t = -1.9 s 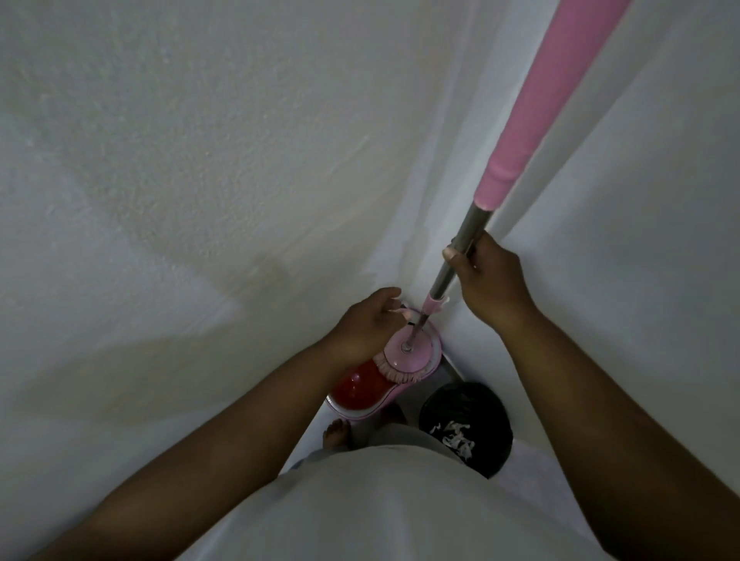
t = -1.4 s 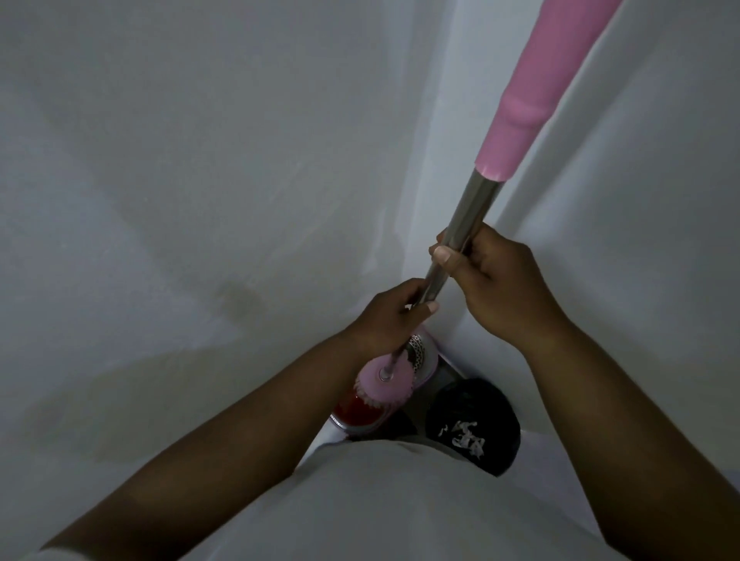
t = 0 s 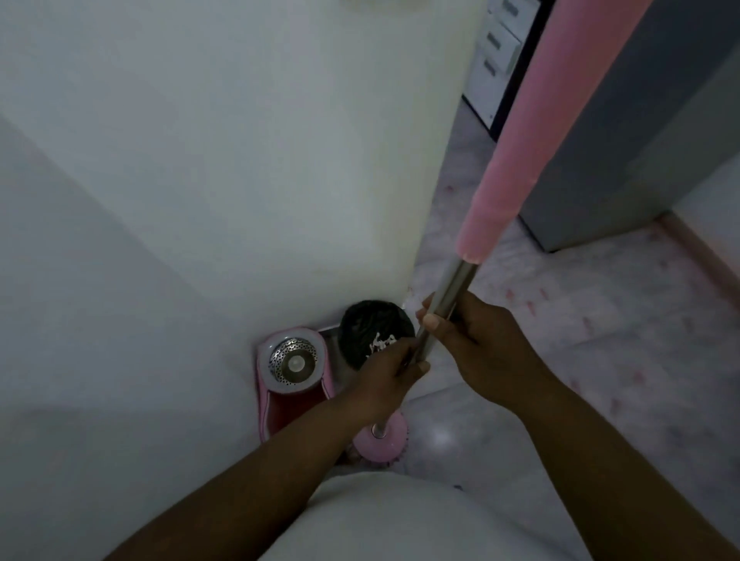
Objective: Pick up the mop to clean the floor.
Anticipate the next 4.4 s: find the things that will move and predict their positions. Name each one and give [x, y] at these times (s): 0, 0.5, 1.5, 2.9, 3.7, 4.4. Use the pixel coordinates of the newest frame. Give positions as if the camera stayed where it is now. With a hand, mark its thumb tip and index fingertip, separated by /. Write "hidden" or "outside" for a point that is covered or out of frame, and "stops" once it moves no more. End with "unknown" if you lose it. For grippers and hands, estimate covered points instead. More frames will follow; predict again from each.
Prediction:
pink spin mop with steel shaft: [430, 333] [703, 431] outside outside outside outside
left hand: [431, 362]/[433, 362] [660, 446]/[651, 439] outside outside outside outside
right hand: [433, 316]/[429, 313] outside outside outside outside outside

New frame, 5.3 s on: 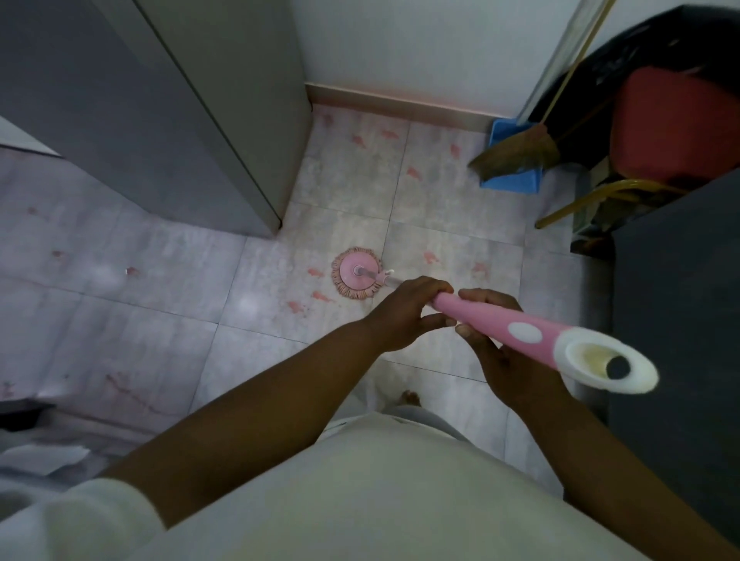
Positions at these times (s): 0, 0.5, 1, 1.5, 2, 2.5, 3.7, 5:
pink spin mop with steel shaft: [439, 301] [458, 313] [432, 313] [436, 321] [405, 256] [370, 180] [429, 198] [416, 258]
left hand: [452, 320]/[453, 296] [457, 322]/[462, 297] [432, 330]/[440, 310] [429, 312]/[428, 297] [395, 247]/[405, 254] [362, 173]/[373, 182] [423, 187]/[430, 195] [409, 242]/[417, 253]

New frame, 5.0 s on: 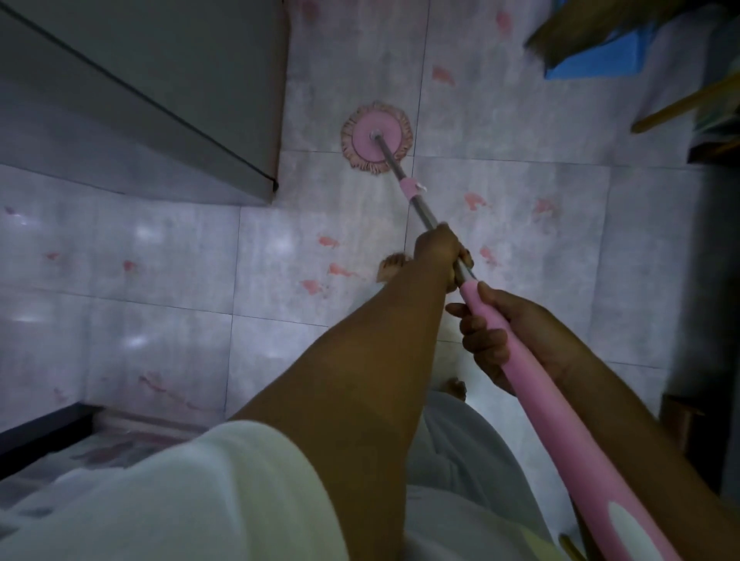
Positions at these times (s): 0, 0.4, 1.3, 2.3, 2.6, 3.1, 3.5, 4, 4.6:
pink spin mop with steel shaft: [461, 271] [424, 188] [383, 59] [479, 279] [419, 174] [425, 199] [523, 364] [487, 395] [382, 331]
left hand: [446, 226]/[461, 247] [412, 157]/[425, 171] [388, 71]/[391, 71] [451, 223]/[453, 239] [403, 149]/[405, 155] [414, 175]/[415, 181] [487, 309]/[497, 324] [449, 334]/[460, 349] [365, 290]/[369, 302]
right hand: [472, 285]/[453, 309] [428, 188]/[415, 213] [396, 58]/[387, 81] [499, 282]/[483, 306] [433, 170]/[427, 192] [445, 210]/[445, 227] [566, 415]/[562, 426] [513, 434]/[515, 457] [389, 356]/[394, 376]

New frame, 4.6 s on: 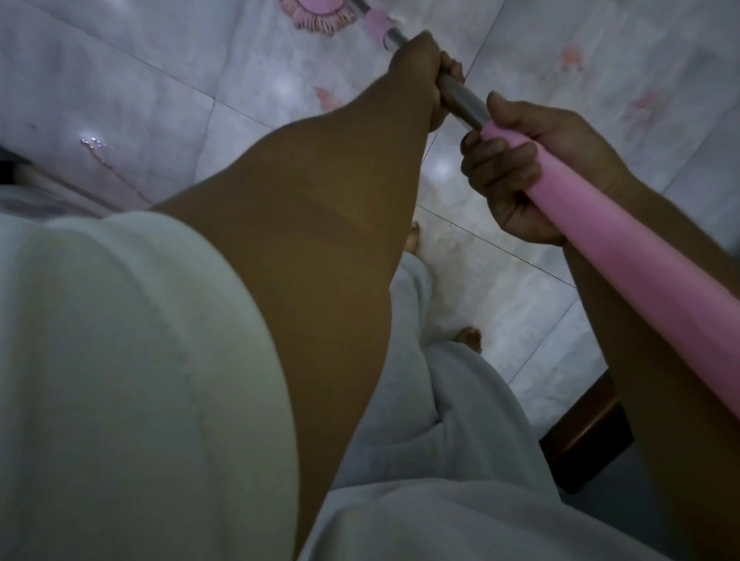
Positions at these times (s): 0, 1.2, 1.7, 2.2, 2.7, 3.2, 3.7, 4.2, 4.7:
pink spin mop with steel shaft: [459, 99] [482, 321] [409, 247] [332, 169] [550, 348] [486, 273] outside [172, 10] [251, 142]
left hand: [438, 54]/[442, 66] [446, 233]/[460, 255] unknown
right hand: [488, 103]/[478, 142] [510, 370]/[505, 401] unknown

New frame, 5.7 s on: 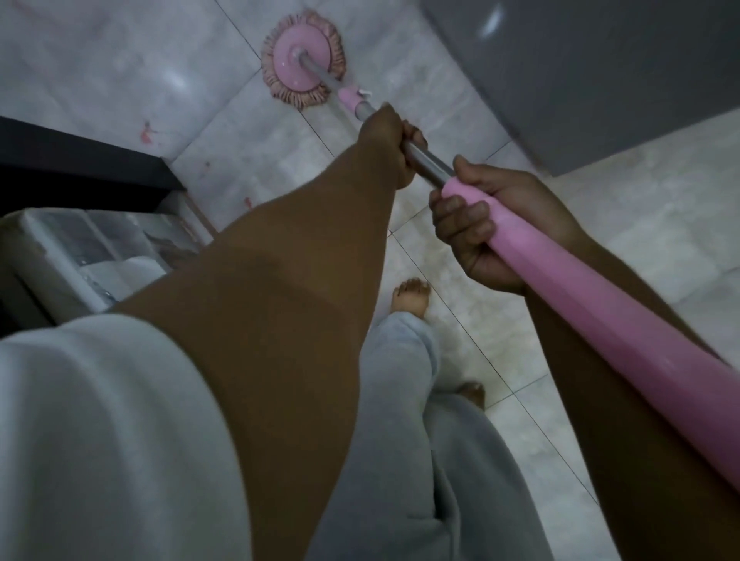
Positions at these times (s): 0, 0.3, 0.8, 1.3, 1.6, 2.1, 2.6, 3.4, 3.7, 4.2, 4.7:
pink spin mop with steel shaft: [424, 163] [529, 272] [702, 491] [505, 144] [409, 28] [427, 188] [427, 245] outside outside [393, 78] outside
left hand: [400, 112]/[410, 131] [493, 197]/[505, 219] [646, 351]/[661, 380] [485, 87]/[493, 98] outside [411, 123]/[417, 138] [401, 163]/[409, 184] outside outside [387, 35]/[394, 56] outside
right hand: [455, 167]/[442, 202] [585, 301]/[567, 336] outside [536, 147]/[511, 178] [416, 9]/[397, 41] [450, 193]/[427, 229] [438, 250]/[420, 286] outside outside [403, 60]/[359, 84] outside

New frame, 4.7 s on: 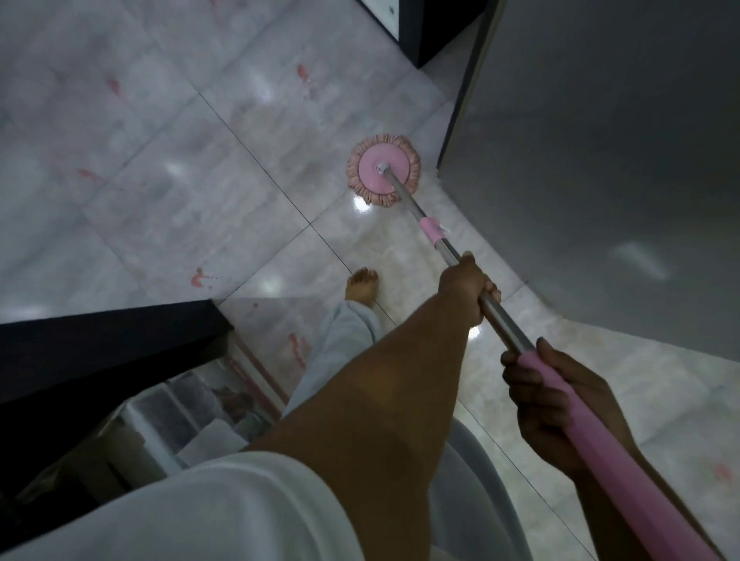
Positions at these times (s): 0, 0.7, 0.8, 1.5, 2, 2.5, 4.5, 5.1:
pink spin mop with steel shaft: [501, 320] [416, 127] [411, 132] [424, 254] [334, 71] [254, 26] [359, 130] hidden
left hand: [474, 254]/[482, 273] [404, 91]/[415, 103] [403, 97]/[412, 108] [419, 204]/[423, 219] [333, 52]/[336, 62] [262, 13]/[267, 24] [403, 63]/[399, 73] unknown
right hand: [532, 344]/[504, 359] [429, 119]/[404, 130] [424, 125]/[399, 136] [436, 251]/[415, 278] [332, 43]/[318, 64] outside/[222, 14] unknown

